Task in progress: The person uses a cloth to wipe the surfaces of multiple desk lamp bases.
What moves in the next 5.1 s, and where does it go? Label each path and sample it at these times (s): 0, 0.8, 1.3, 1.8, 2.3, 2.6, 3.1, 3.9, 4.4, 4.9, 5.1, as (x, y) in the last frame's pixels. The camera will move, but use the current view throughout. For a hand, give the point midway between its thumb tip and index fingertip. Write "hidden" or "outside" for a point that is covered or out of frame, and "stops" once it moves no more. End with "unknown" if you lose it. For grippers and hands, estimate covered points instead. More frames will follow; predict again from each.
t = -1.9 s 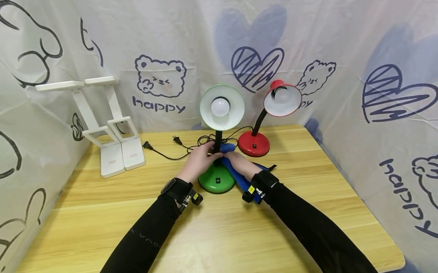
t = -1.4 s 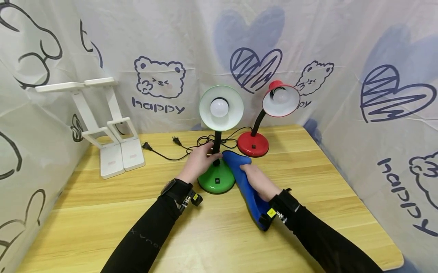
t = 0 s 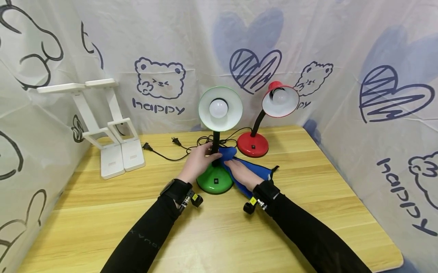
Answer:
blue cloth with black trim: (254, 171) (243, 200) (232, 222) (236, 215) (241, 194) (239, 177) (240, 178) (239, 205) (224, 211) (226, 214) (224, 215)
right hand: (223, 158) (233, 172) (223, 198) (230, 192) (233, 163) (220, 150) (222, 151) (231, 184) (216, 189) (212, 197) (206, 196)

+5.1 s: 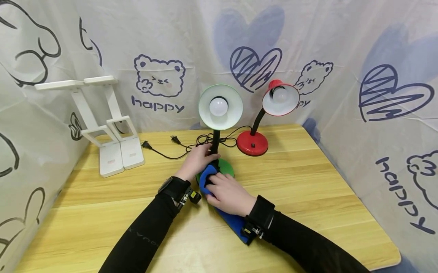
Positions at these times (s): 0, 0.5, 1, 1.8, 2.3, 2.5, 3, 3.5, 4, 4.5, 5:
blue cloth with black trim: (224, 213) (220, 207) (212, 200) (221, 208) (209, 199) (213, 200) (210, 199) (213, 197) (211, 197) (233, 182) (219, 203)
right hand: (206, 195) (196, 188) (188, 169) (195, 187) (209, 200) (215, 203) (210, 201) (193, 178) (188, 172) (197, 187) (220, 206)

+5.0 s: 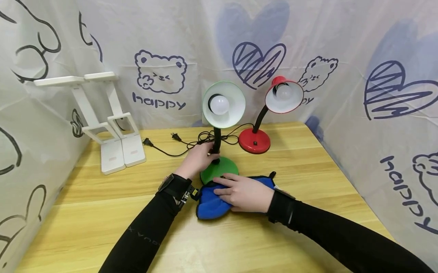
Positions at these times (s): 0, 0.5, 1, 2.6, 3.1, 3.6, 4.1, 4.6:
blue cloth with black trim: (221, 201) (227, 202) (236, 181) (208, 198) (237, 204) (273, 172) (291, 178) (305, 183)
right hand: (221, 204) (226, 204) (197, 183) (205, 198) (234, 200) (268, 157) unknown

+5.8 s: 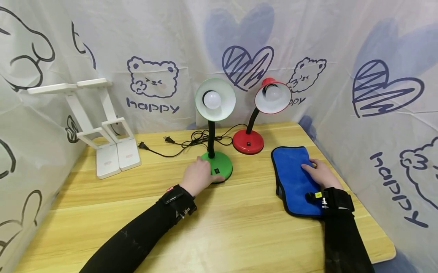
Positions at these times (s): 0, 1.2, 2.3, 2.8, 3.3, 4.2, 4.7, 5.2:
green gooseneck desk lamp: (211, 130) (223, 114) stops
white folding desk lamp: (113, 121) (113, 121) (113, 121) (113, 121) (113, 121) (124, 124) (140, 136) (177, 143)
left hand: (213, 179) (220, 155) (212, 144) (145, 127) (110, 121) (118, 128) (134, 139) (172, 146)

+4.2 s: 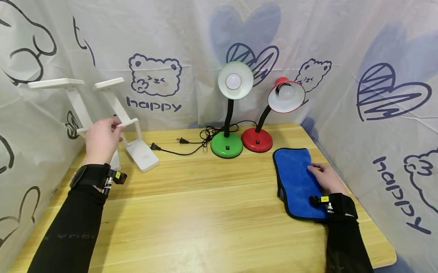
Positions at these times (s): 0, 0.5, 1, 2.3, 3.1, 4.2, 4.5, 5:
blue cloth with black trim: (299, 184) (299, 184) (299, 184) (290, 164) (238, 180) (225, 176) (225, 178) (225, 200)
white folding desk lamp: (126, 122) (142, 135) (180, 142) (211, 146) stops
left hand: (119, 125) (136, 138) (174, 145) (205, 152) stops

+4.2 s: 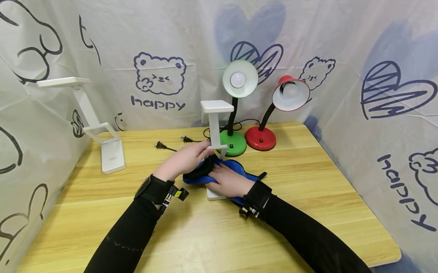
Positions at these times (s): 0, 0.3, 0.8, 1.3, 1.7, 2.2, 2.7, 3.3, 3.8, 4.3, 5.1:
blue cloth with black trim: (229, 174) (230, 176) (230, 198) (230, 188) (222, 176) (224, 182) (225, 197) (224, 178) (223, 177) (225, 196) (222, 177)
right hand: (203, 181) (205, 186) (211, 208) (207, 191) (205, 174) (209, 182) (214, 201) (209, 176) (209, 175) (215, 199) (208, 173)

